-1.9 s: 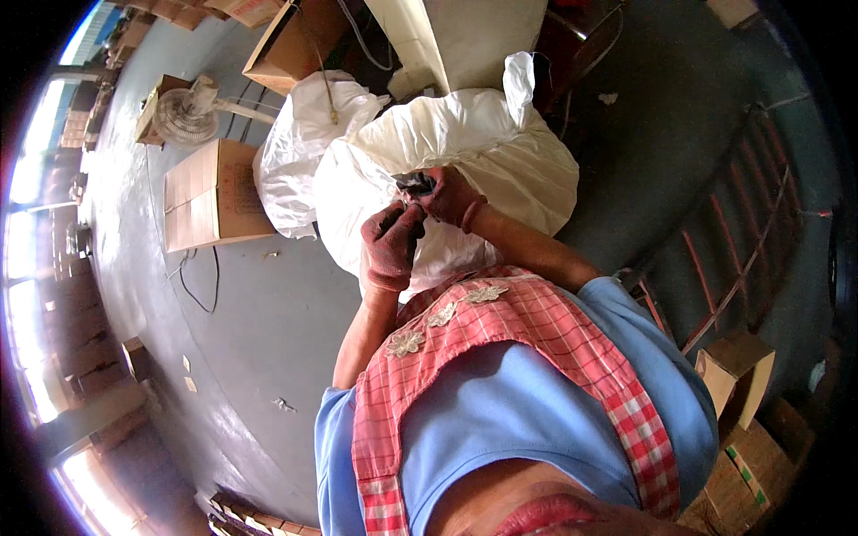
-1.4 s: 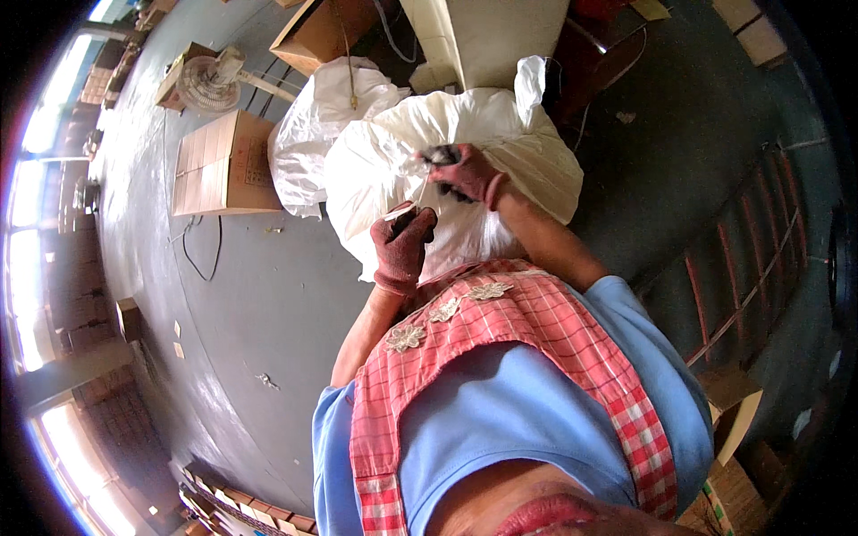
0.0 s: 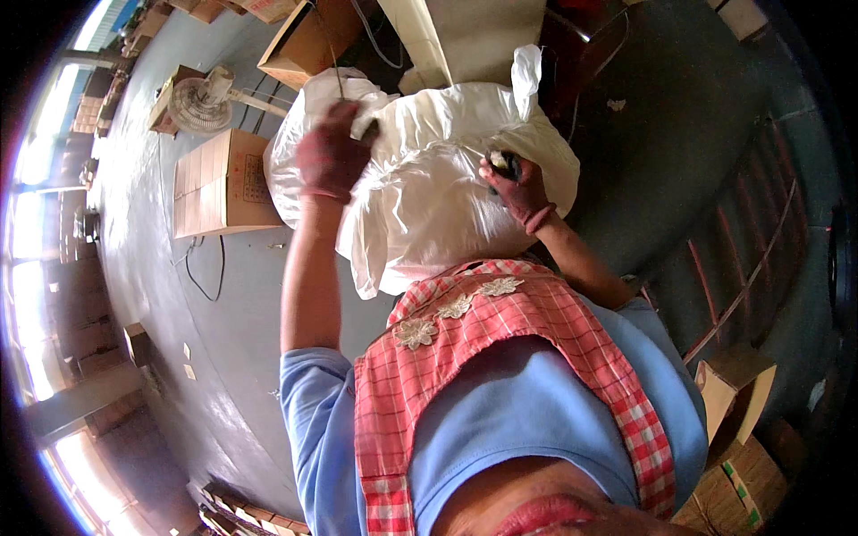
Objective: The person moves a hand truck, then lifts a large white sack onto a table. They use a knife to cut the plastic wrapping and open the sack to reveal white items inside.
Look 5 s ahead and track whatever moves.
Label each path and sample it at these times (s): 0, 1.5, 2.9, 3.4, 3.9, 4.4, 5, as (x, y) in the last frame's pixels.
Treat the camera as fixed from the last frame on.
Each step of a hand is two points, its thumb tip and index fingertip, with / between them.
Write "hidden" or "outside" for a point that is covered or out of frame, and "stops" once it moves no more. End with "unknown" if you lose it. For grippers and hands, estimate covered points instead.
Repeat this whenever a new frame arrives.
large white sack: (449, 185) (428, 177) (414, 169) (413, 168) (411, 168) (431, 161) (434, 161)
small knife: (500, 162) (493, 122) (480, 111) (469, 131) (502, 103) (603, 60) (503, 162)
left hand: (373, 132)/(352, 111) (422, 164)/(405, 142) (473, 156)/(452, 161) (470, 154)/(458, 162) (469, 157)/(457, 162) (444, 195)/(439, 195) (463, 244)/(455, 236)
right hand: (480, 170)/(484, 166) (478, 132)/(479, 133) (473, 124)/(476, 124) (470, 143)/(471, 127) (496, 117)/(500, 111) (590, 73)/(599, 80) (503, 182)/(497, 157)

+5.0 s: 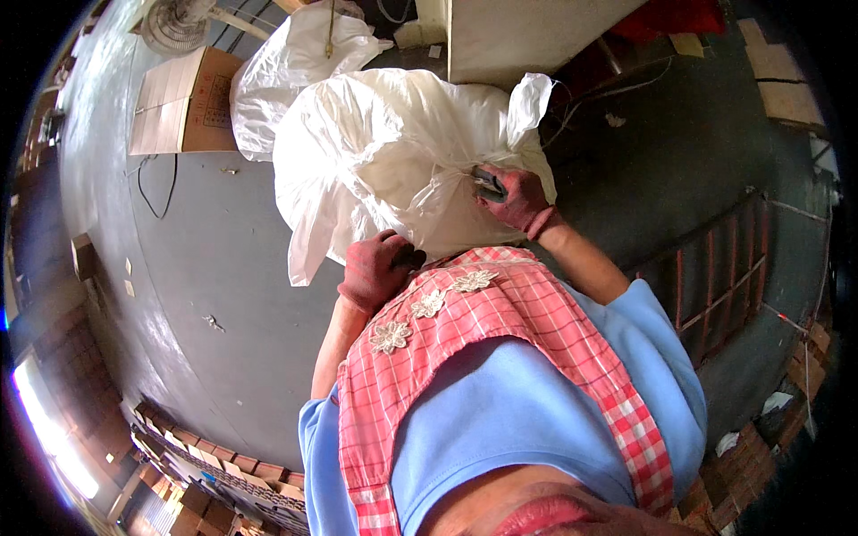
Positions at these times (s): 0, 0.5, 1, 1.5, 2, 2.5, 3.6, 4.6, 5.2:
large white sack: (409, 167) (408, 166) (403, 172) (411, 173) (419, 173) (416, 174) (417, 179) (436, 178) (441, 171)
small knife: (483, 180) (457, 153) (540, 188) (501, 158) (519, 160) (518, 173) (561, 180) (510, 164) (543, 182)
left hand: (415, 262)/(409, 250) (414, 253)/(405, 245) (419, 238)/(411, 231) (395, 267)/(392, 256) (413, 221)/(415, 204) (479, 242)/(466, 230) (467, 209)/(474, 184) (496, 187)/(503, 186) (497, 200)/(508, 199)
right hand: (475, 201)/(478, 171) (451, 167)/(467, 159) (541, 192)/(525, 193) (488, 168)/(493, 159) (503, 175)/(510, 160) (506, 186)/(513, 171) (549, 188)/(548, 193) (497, 165)/(498, 155) (540, 192)/(529, 175)

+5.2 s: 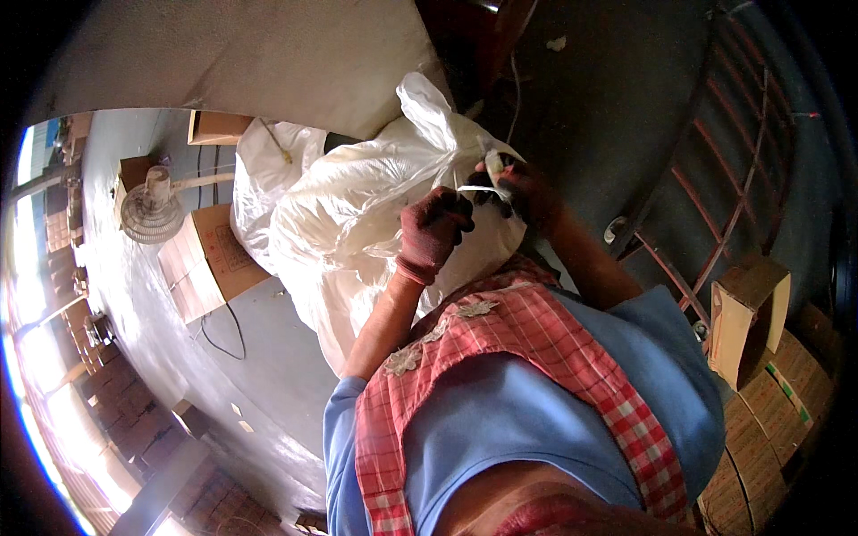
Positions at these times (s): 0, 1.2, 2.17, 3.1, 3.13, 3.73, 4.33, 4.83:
large white sack: (391, 225) (405, 224) (331, 306) (330, 281) (331, 278) (344, 292) (345, 276) (362, 262)
small knife: (495, 166) (502, 98) (331, 218) hidden hidden hidden (352, 199) (483, 145)
left hand: (456, 215)/(463, 209) (390, 191)/(368, 173) (322, 368)/(308, 344) (389, 278)/(385, 262) (390, 279)/(385, 263) (374, 259)/(372, 256) (445, 324)/(443, 319) (466, 293)/(454, 280)
right hand: (496, 178)/(480, 168) (487, 121)/(486, 111) (344, 251)/(338, 246) (422, 252)/(397, 240) (423, 253)/(397, 242) (426, 247)/(403, 248) (374, 207)/(360, 199) (472, 160)/(475, 146)

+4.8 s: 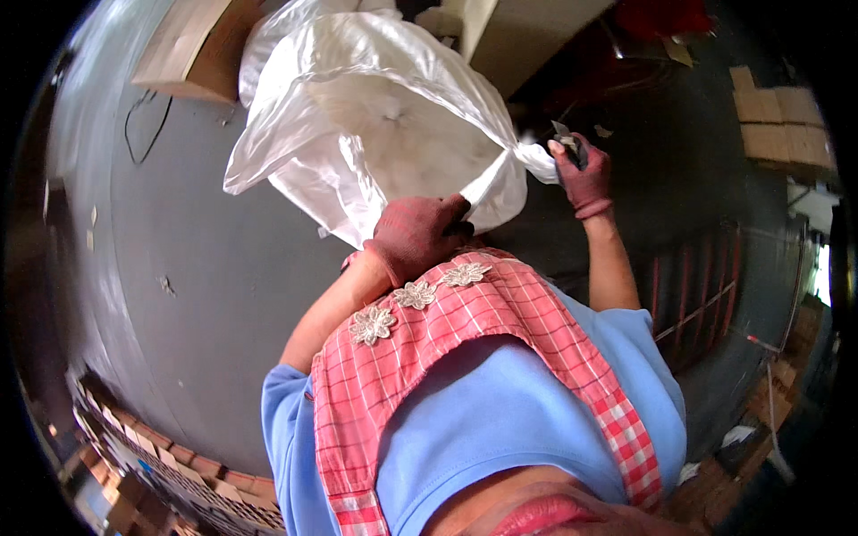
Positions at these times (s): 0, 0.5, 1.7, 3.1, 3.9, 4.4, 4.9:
small knife: (564, 139) (527, 175) (540, 182) (526, 168) (463, 175) (496, 172) (476, 164)
left hand: (462, 232)/(453, 215) (436, 246)/(440, 227) (462, 196)/(461, 177) (452, 184)/(450, 186) (435, 156)/(434, 160) (445, 186)/(456, 180) (452, 167)/(460, 175)
right hand: (549, 141)/(554, 136) (514, 178)/(518, 175) (530, 184)/(537, 178) (522, 180)/(511, 169) (471, 185)/(459, 176) (498, 183)/(496, 171) (489, 176)/(490, 168)

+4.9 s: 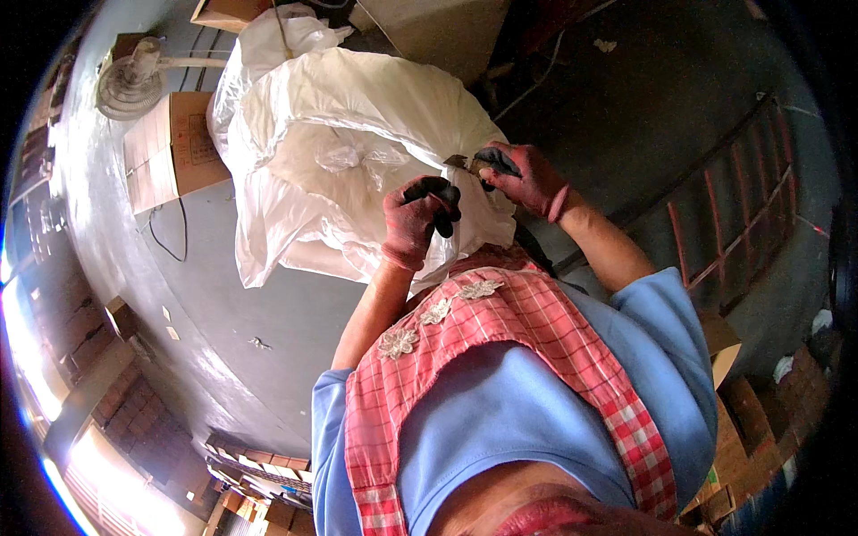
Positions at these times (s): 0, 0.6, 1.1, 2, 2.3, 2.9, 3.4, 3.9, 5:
large white sack: (369, 163) (369, 161) (370, 162) (368, 172) (368, 172) (370, 191) (369, 180) (374, 181) (362, 198)
small knife: (466, 163) (451, 165) (450, 172) (512, 151) (512, 140) (433, 157) (497, 126) (404, 129) (405, 118)
left hand: (438, 190)/(452, 188) (439, 197)/(452, 189) (438, 201)/(447, 194) (339, 220)/(350, 203) (376, 199)/(361, 173) (513, 308)/(535, 277) (381, 284)/(386, 263) (368, 195)/(349, 175) (410, 227)/(411, 217)
right hand: (483, 173)/(483, 159) (466, 183)/(468, 169) (462, 188)/(463, 175) (511, 168)/(507, 163) (514, 159)/(513, 143) (458, 191)/(451, 171) (494, 133)/(500, 113) (409, 143)/(419, 116) (403, 148)/(409, 143)

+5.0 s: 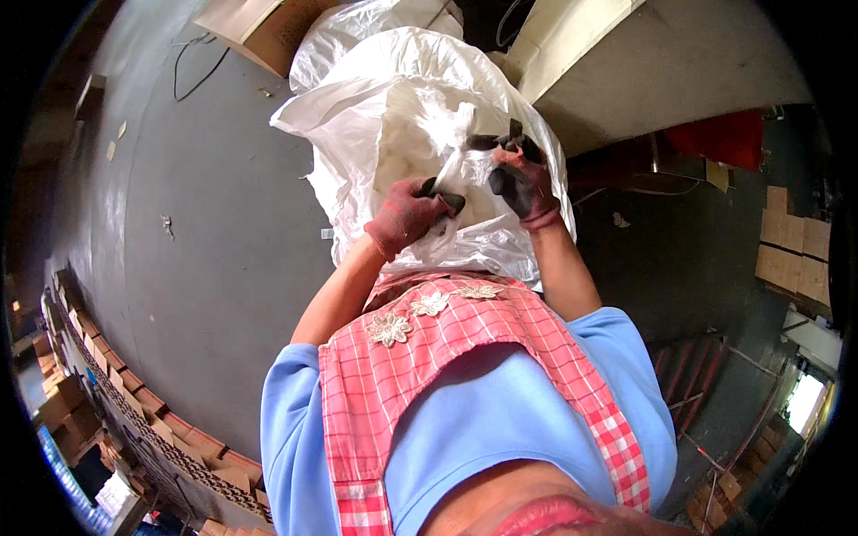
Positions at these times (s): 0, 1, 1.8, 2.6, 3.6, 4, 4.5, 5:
large white sack: (432, 158) (422, 166) (415, 157) (419, 161) (411, 176) (409, 162) (429, 146) (439, 146)
small knife: (513, 138) (473, 91) (563, 151) (453, 199) (549, 258) (549, 277) (549, 293) (549, 304)
left hand: (449, 205)/(452, 200) (435, 140)/(427, 129) (296, 135)/(296, 118) (364, 185)/(379, 146) (299, 214)/(290, 177) (293, 144)/(301, 133) (311, 48)/(303, 48) outside
right hand: (495, 152)/(498, 154) (502, 131)/(509, 95) (547, 160)/(555, 145) (463, 215)/(462, 202) (535, 258)/(548, 229) (568, 204)/(572, 198) (586, 187)/(581, 180) (548, 305)/(547, 301)

